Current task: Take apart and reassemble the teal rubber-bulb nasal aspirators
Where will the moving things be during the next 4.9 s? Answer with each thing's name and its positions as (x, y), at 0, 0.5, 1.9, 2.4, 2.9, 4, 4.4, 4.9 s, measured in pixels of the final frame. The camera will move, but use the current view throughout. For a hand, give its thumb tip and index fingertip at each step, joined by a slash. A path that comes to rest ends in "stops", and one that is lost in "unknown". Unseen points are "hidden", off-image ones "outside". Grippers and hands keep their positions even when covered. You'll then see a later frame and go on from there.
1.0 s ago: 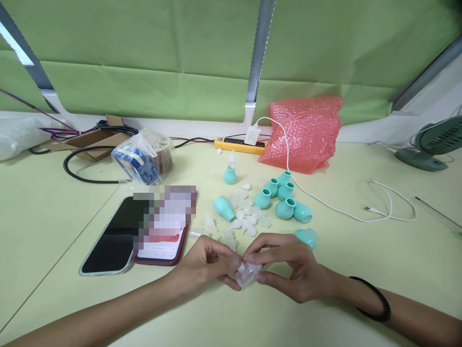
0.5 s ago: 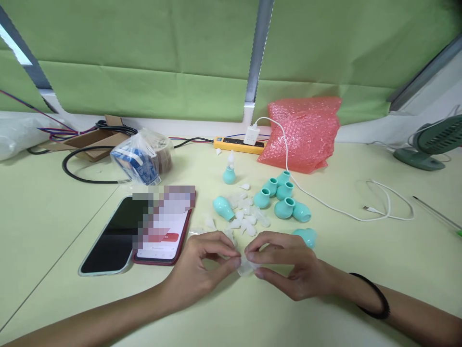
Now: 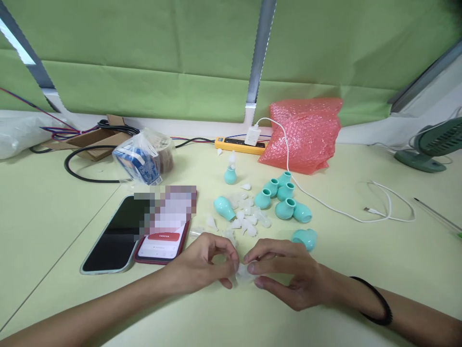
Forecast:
clear plastic aspirator nozzle: (244, 274) (247, 269) (248, 263) (248, 267) (249, 263) (244, 271) (244, 266) (241, 262)
left hand: (242, 269)/(241, 273) (240, 256)/(242, 266) (242, 262)/(251, 266) (245, 267)/(250, 260) (240, 274)/(254, 261) (245, 257)/(248, 264) (246, 267)/(251, 263) (245, 273)/(237, 262)
right hand: (261, 283)/(249, 277) (264, 276)/(256, 268) (262, 271)/(253, 263) (262, 274)/(252, 266) (262, 270)/(253, 259) (257, 279)/(253, 283) (258, 273)/(256, 283) (271, 243)/(265, 225)

